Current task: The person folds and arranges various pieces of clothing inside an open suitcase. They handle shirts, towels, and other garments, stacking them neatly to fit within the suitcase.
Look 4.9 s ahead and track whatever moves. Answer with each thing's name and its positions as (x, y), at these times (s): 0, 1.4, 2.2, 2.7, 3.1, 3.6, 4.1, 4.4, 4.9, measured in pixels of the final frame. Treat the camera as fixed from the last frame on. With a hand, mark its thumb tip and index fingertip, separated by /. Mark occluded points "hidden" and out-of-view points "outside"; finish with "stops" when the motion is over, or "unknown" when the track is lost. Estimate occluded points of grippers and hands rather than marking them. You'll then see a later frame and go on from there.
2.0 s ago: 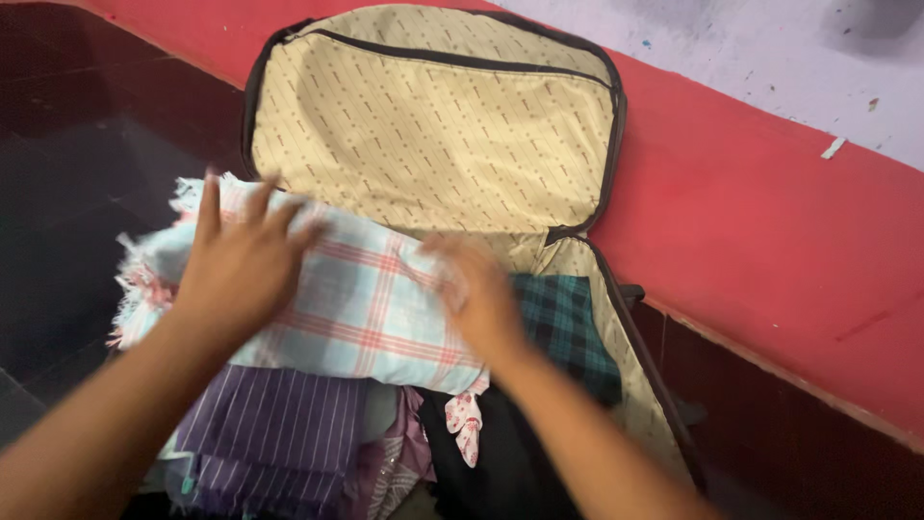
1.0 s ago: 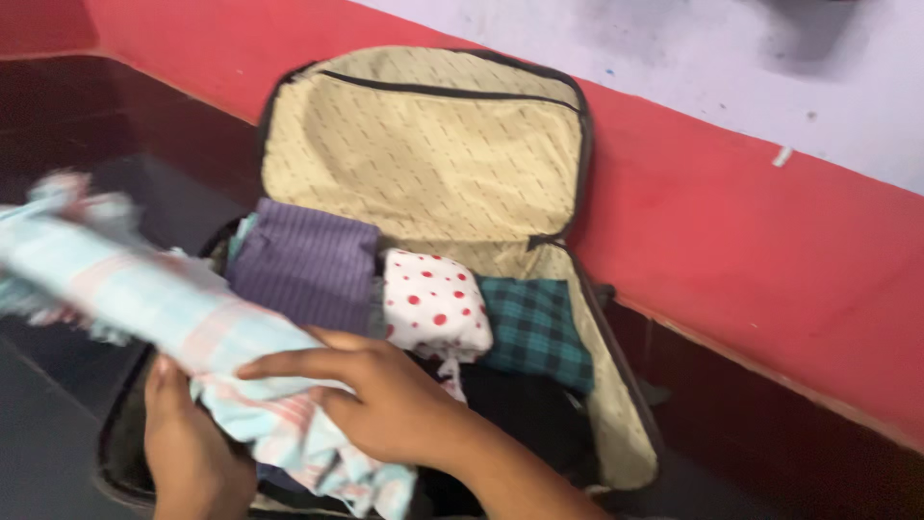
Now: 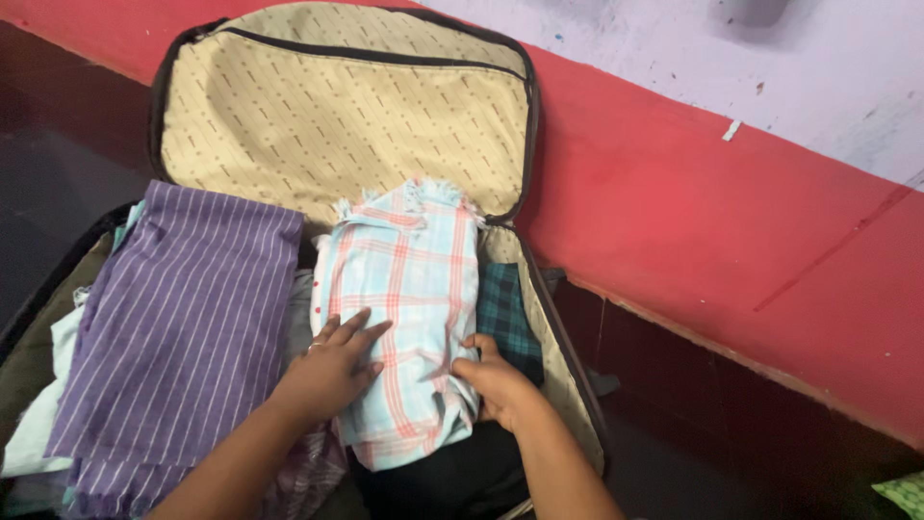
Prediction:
purple striped towel: (185, 339) (191, 352) (215, 350) (164, 354) (149, 358) (193, 356) (295, 348) (302, 351) (315, 360)
left hand: (382, 367)/(390, 319) (362, 310)/(370, 291) (168, 374)/(73, 356) (169, 372)/(155, 359) (160, 373)/(118, 362) (337, 401)/(344, 359) (314, 437)/(294, 355) (205, 387)/(234, 360) (232, 454)/(241, 444)
right hand: (455, 368)/(466, 342) (428, 328)/(412, 303) (367, 375)/(355, 331) (228, 376)/(224, 351) (272, 346)/(235, 332) (346, 313)/(378, 284) (457, 315)/(431, 299) (448, 315)/(437, 301) (435, 330)/(453, 293)

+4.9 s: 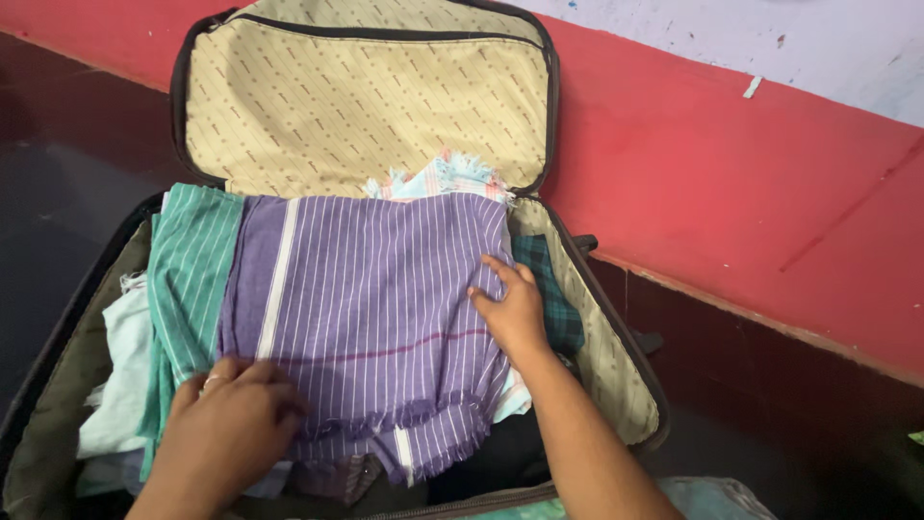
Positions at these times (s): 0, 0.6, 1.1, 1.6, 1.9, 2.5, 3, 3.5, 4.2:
purple striped towel: (368, 318) (235, 315) (234, 338) (259, 294) (433, 285) (469, 288) (468, 311) stops
green striped towel: (188, 296) (188, 296) (188, 296) (188, 296) (188, 296) (188, 296) (239, 331) (237, 330) (428, 124)
left hand: (292, 416)/(299, 407) (248, 362)/(209, 342) (281, 375)/(222, 338) (291, 295)/(223, 228) (409, 308)/(366, 269) (425, 340)/(404, 306) (238, 364)/(135, 330) (184, 294)/(210, 292) (362, 112)/(357, 62)
right hand: (471, 292)/(485, 255) (255, 355)/(218, 297) (343, 322)/(371, 286) (395, 233)/(362, 173) (480, 273)/(468, 237) (506, 282)/(490, 268) (513, 292)/(500, 274) (452, 275)/(436, 271) (465, 79)/(525, 10)

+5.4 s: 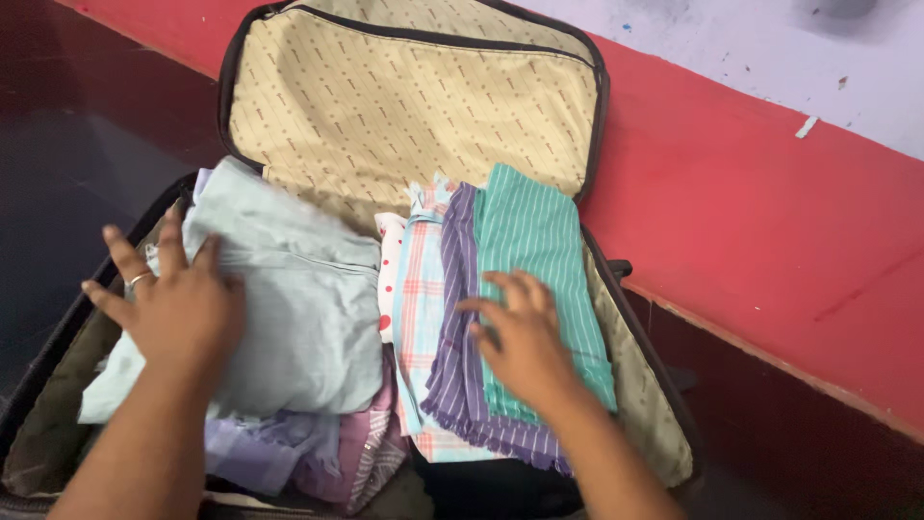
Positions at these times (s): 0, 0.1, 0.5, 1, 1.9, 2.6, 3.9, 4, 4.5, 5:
pale mint-white towel: (274, 303) (275, 310) (276, 288) (401, 250) (321, 281) (373, 287) (242, 292) (246, 292) (256, 297) (245, 293)
left hand: (239, 276)/(219, 236) (242, 281)/(214, 243) (222, 278)/(206, 264) (328, 224)/(272, 172) (289, 255)/(346, 251) (323, 248)/(347, 249) (247, 283)/(249, 227) (259, 266)/(268, 228) (286, 224)/(270, 220) (243, 206)/(245, 195)
right hand: (474, 334)/(464, 312) (430, 347)/(410, 316) (319, 380)/(292, 316) (457, 263)/(443, 250) (418, 259)/(382, 264) (409, 270)/(392, 258) (238, 328)/(239, 269) (246, 330)/(265, 270) (239, 386)/(244, 272) (257, 334)/(197, 312)

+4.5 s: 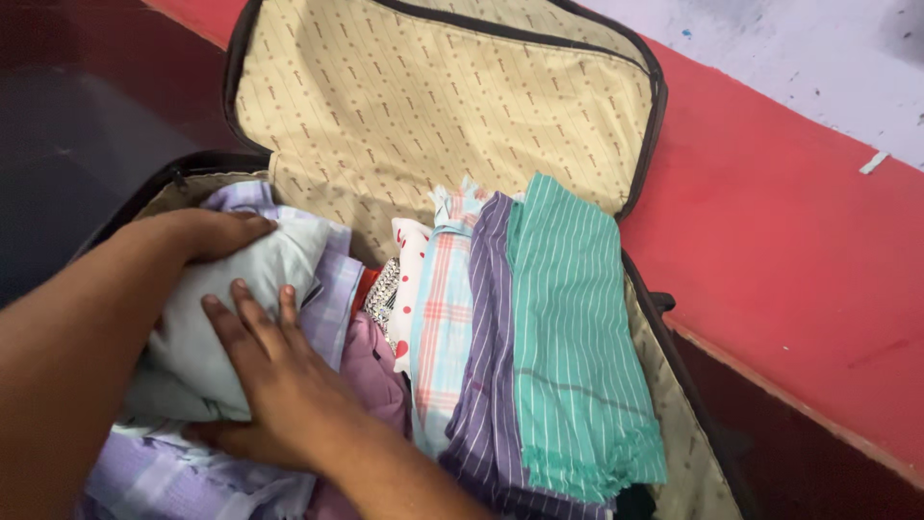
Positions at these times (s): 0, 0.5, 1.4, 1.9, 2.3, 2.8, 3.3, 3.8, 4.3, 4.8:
pale mint-white towel: (231, 318) (215, 316) (213, 323) (204, 318) (215, 322) (214, 320) (205, 315) (216, 328) (192, 330) (192, 330)
left hand: (275, 223)/(256, 216) (222, 203)/(226, 188) (248, 266)/(220, 215) (251, 327)/(214, 267) (245, 383)/(263, 324) (259, 340)/(236, 271) (222, 311)/(219, 261) (223, 310)/(227, 284) (326, 289)/(341, 277) (370, 350)/(384, 345)
right hand: (198, 443)/(213, 297) (227, 373)/(145, 352) (164, 460)/(159, 389) (207, 483)/(199, 367) (219, 468)/(197, 405) (234, 456)/(211, 391) (211, 465)/(191, 394) (414, 290)/(443, 214) (525, 333)/(533, 301) (626, 309)/(593, 297)

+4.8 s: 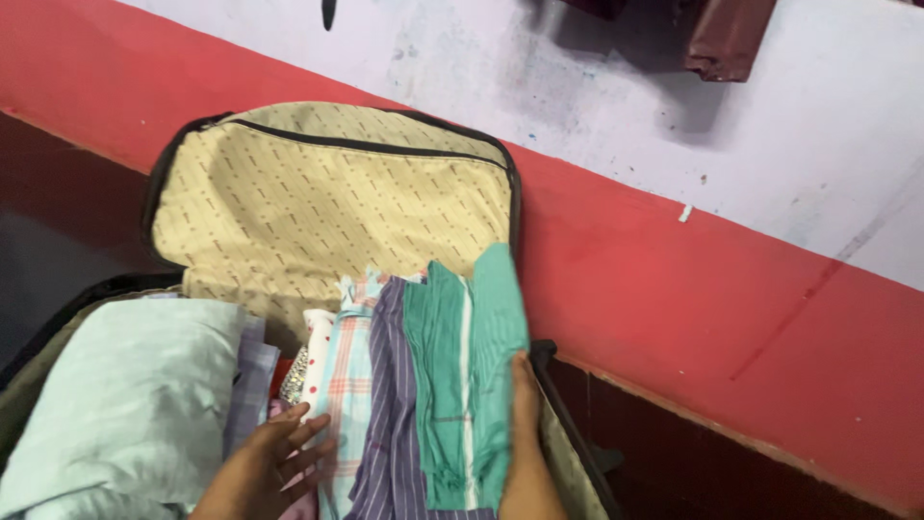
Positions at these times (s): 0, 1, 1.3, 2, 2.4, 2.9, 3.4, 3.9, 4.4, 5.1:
purple striped towel: (391, 404) (391, 404) (391, 404) (391, 404) (391, 404) (391, 404) (397, 458) (364, 487) (304, 486) (297, 453)
green striped towel: (465, 383) (445, 384) (426, 384) (141, 387) (131, 405) (146, 399) (120, 418) stops
left hand: (290, 418)/(306, 414) (281, 402)/(303, 399) (321, 408)/(316, 375) (92, 391)/(94, 330) (88, 401)/(74, 331) (48, 427)/(57, 418) (267, 426)/(277, 398) (322, 432)/(302, 403) (282, 421)/(254, 322) (266, 435)/(272, 357)
right hand: (509, 348)/(487, 343) (478, 376)/(506, 339) (454, 341)/(447, 306) (184, 398)/(213, 343) (185, 426)/(206, 362) (435, 388)/(454, 355) (450, 389)/(456, 360) (412, 376)/(417, 330) (392, 376)/(410, 326) (333, 430)/(340, 375)

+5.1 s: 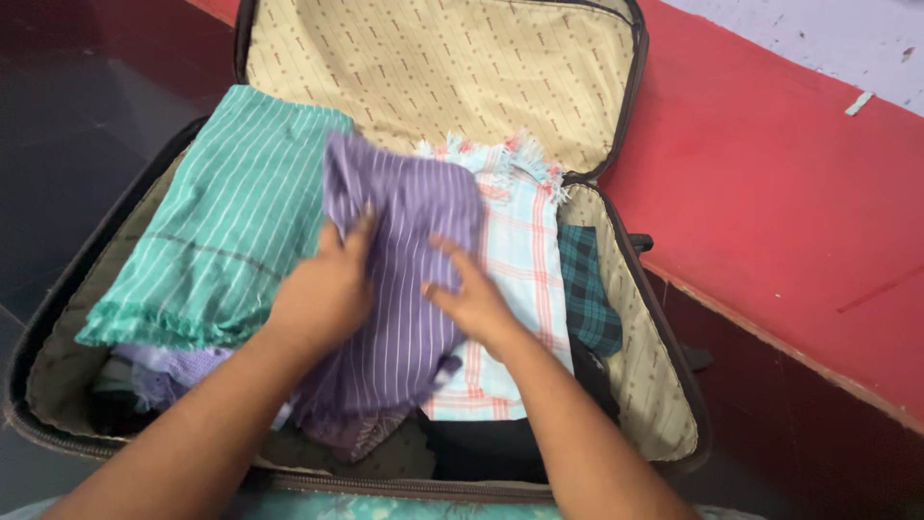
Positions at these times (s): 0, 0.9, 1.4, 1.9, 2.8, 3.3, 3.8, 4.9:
light blue and pink plaid towel: (513, 274) (513, 274) (513, 274) (513, 274) (513, 274) (513, 274) (476, 289) (477, 276)
purple striped towel: (397, 282) (373, 271) (359, 288) (375, 286) (358, 277) (370, 295) stops
green striped towel: (231, 221) (231, 221) (231, 221) (231, 221) (251, 222) (256, 226) (285, 244) (237, 236)
left hand: (359, 280)/(366, 205) (361, 289)/(391, 234) (357, 233)/(354, 223) (359, 220)/(354, 190) (272, 156)/(250, 130) (278, 159)/(250, 151) (326, 165)/(295, 162) (329, 246)/(310, 193)
right hand: (421, 288)/(429, 237) (382, 255)/(423, 210) (376, 287)/(376, 262) (364, 405)/(369, 340) (366, 326)/(364, 297) (388, 252)/(388, 230) (424, 239)/(433, 214) (421, 268)/(422, 227)

